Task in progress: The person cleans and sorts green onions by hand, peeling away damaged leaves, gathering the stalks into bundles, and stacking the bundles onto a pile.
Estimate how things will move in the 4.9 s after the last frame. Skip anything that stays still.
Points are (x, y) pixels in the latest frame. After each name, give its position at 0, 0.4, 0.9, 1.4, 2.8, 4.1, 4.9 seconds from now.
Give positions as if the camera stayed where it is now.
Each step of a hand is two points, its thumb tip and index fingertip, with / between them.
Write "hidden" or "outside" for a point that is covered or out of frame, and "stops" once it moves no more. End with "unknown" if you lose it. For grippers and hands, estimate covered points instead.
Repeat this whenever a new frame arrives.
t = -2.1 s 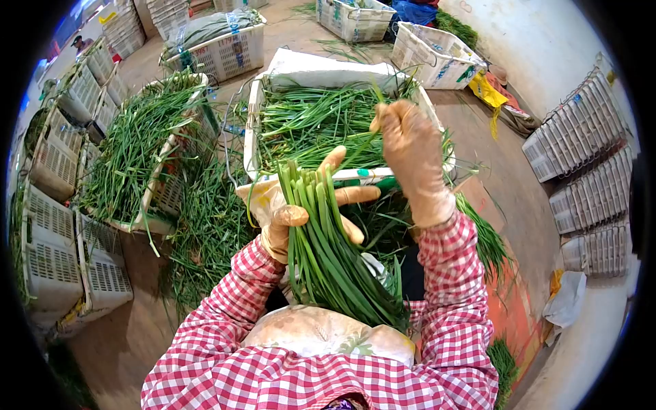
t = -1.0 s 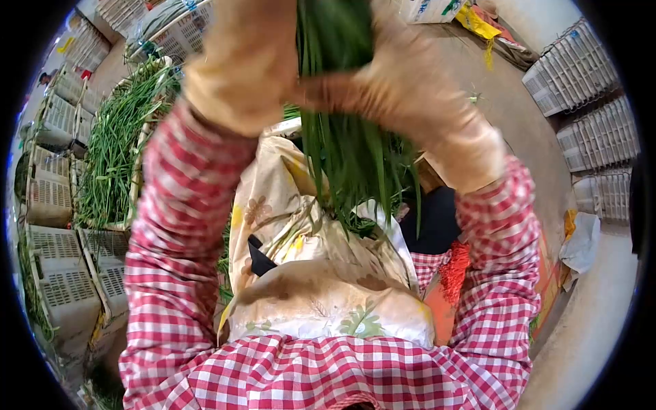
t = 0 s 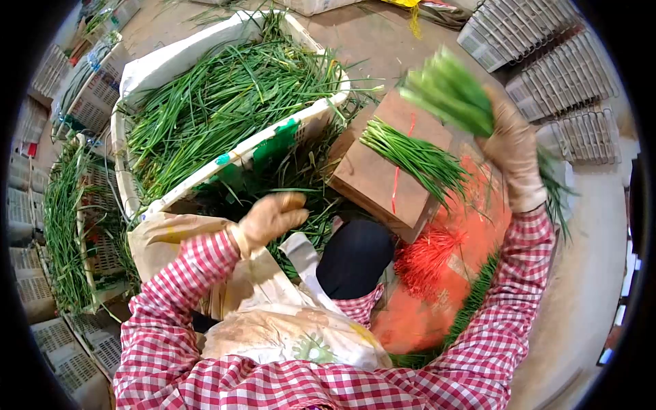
trimmed green onion bundle: (482, 115) (440, 151) (434, 147) (420, 136) (441, 161) (443, 161) (447, 162)
left hand: (305, 218)/(305, 201) (291, 302)/(293, 299) (321, 196)/(308, 152) (318, 206)/(319, 189) (104, 320)/(110, 315) (206, 375)/(206, 381) (197, 382)/(197, 379)
right hand: (478, 121)/(484, 89) (419, 170)/(436, 116) (417, 163)/(432, 119) (410, 154)/(429, 116) (415, 173)/(436, 127) (412, 155)/(435, 127) (410, 159)/(436, 126)

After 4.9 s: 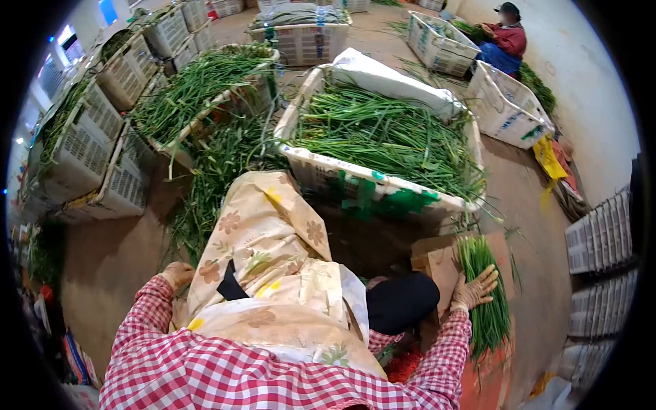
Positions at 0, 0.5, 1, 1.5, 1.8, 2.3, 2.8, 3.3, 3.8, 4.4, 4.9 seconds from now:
white lined crate of green onions: (381, 138) (381, 138) (381, 138) (373, 131) (371, 130) (373, 126) (363, 127) (367, 120) (356, 123) (353, 116) (348, 112)
left hand: (195, 277)/(194, 275) (199, 262)/(196, 268) (259, 140)/(259, 133) (293, 132)/(288, 132) stops
right hand: (465, 275)/(495, 266) (458, 282)/(494, 263) (430, 177)/(443, 168) (337, 124)/(334, 103) (324, 119)/(323, 106) (305, 104)/(304, 100) (352, 60)/(361, 50) (335, 120)/(339, 109) (416, 69)/(416, 70) (328, 163)/(318, 129) (345, 174)/(349, 143)

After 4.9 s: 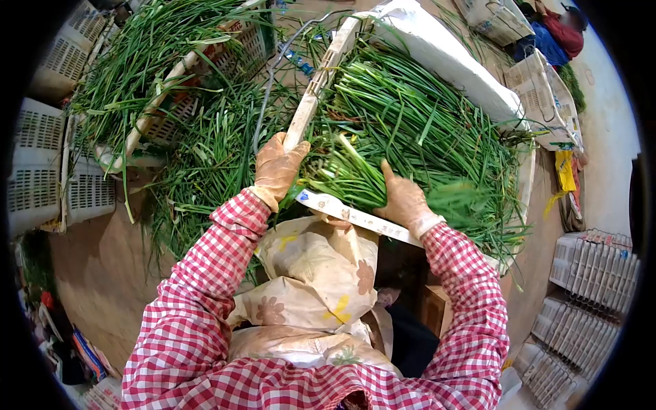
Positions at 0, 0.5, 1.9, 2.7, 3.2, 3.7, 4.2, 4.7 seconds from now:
white lined crate of green onions: (412, 135) (450, 206) stops
loose bunch of green onions: (395, 190) (401, 170) (530, 300) (398, 354) (315, 341) (310, 334) (322, 359) (300, 342)
left hand: (307, 144)/(295, 140) (275, 131)/(270, 120) (586, 223)/(579, 226) (390, 355)/(417, 319) (278, 339)/(295, 328) (272, 335)/(284, 324) (293, 370)/(298, 336) (272, 325)/(308, 315)
right hand: (378, 214)/(390, 160) (403, 208)/(406, 179) (471, 344)/(528, 302) (346, 397)/(359, 355) (426, 344)/(399, 300) (466, 301)/(464, 293) (391, 371)/(376, 365) (390, 382)/(376, 367)

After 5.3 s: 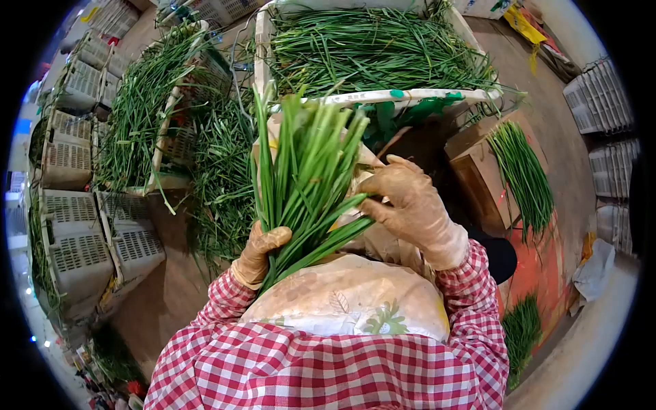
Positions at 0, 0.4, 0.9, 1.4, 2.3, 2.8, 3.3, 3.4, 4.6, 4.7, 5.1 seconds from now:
left hand: (282, 238)/(294, 207) (280, 231)/(289, 223) (286, 218)/(319, 202) (271, 218)/(300, 209) (272, 223)/(295, 210) (276, 222)/(295, 215) (279, 224)/(298, 211) (280, 226)/(297, 209) (248, 229)/(292, 204) (248, 234)/(293, 207) (253, 239)/(291, 217)
right hand: (360, 206)/(364, 190) (441, 120)/(447, 113) (374, 161)/(372, 158) (431, 116)/(431, 126) (374, 184)/(363, 195) (380, 197)/(373, 203) (391, 214)/(387, 224) (393, 201)/(392, 208) (491, 156)/(479, 157) (518, 142)/(513, 138) (419, 164)/(404, 153)

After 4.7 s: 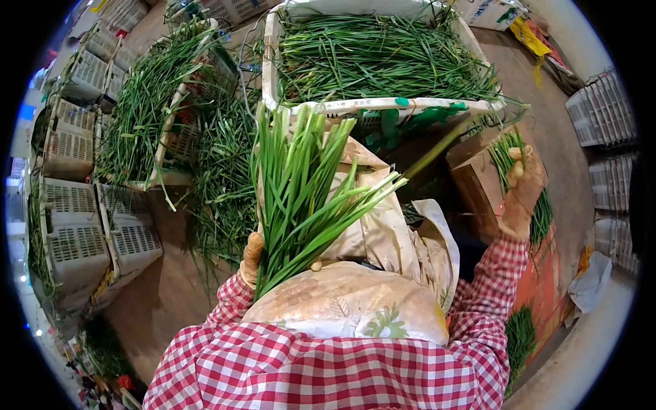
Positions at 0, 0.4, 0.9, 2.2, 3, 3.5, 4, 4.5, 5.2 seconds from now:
loose bunch of green onions: (300, 205) (302, 197) (310, 195) (302, 184) (309, 196) (306, 208) (308, 204) (310, 205) (306, 209)
handful of stripped leaves: hidden hidden hidden (411, 218) (438, 190) (444, 208) (447, 183) (439, 247) (418, 219)
left hand: (250, 233)/(296, 209) (255, 239)/(293, 219) (273, 236)/(303, 210) (286, 227)/(319, 196) (293, 224)/(310, 204) (278, 218)/(303, 212) (279, 217)/(310, 211) (277, 214)/(307, 206) (270, 212)/(299, 202)
right hand: (519, 154)/(515, 150) (422, 172)/(408, 160) (493, 229)/(489, 241) (434, 117)/(423, 109) (396, 175)/(409, 161) (412, 198)/(404, 203) (417, 157)/(411, 147) (450, 267)/(420, 263) (388, 221)/(381, 233)

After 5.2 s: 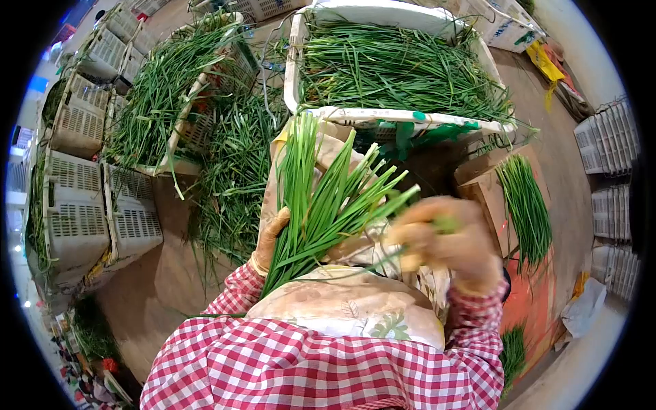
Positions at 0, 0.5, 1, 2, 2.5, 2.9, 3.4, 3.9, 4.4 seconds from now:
loose bunch of green onions: (320, 210) (322, 201) (324, 215) (331, 218) (327, 220) (326, 221) (269, 216) (270, 216) (304, 202)
handful of stripped leaves: (436, 228) (408, 213) (449, 255) (438, 171) (466, 147) (411, 169) (435, 178) (407, 198) (477, 167)
left hand: (285, 209)/(313, 203) (302, 210)/(325, 199) (284, 203)/(316, 200) (256, 227)/(306, 204) (253, 238)/(306, 218) (248, 236)/(304, 213) (217, 236)/(262, 220) (219, 233)/(266, 219) (289, 227)/(286, 192)
right hand: (409, 227)/(399, 238) (325, 222)/(338, 213) (473, 296)/(457, 285) (421, 153)/(420, 150) (465, 134)/(473, 138) (381, 146)/(379, 158) (426, 165)/(430, 174) (399, 163)/(395, 175) (530, 145)/(516, 135)

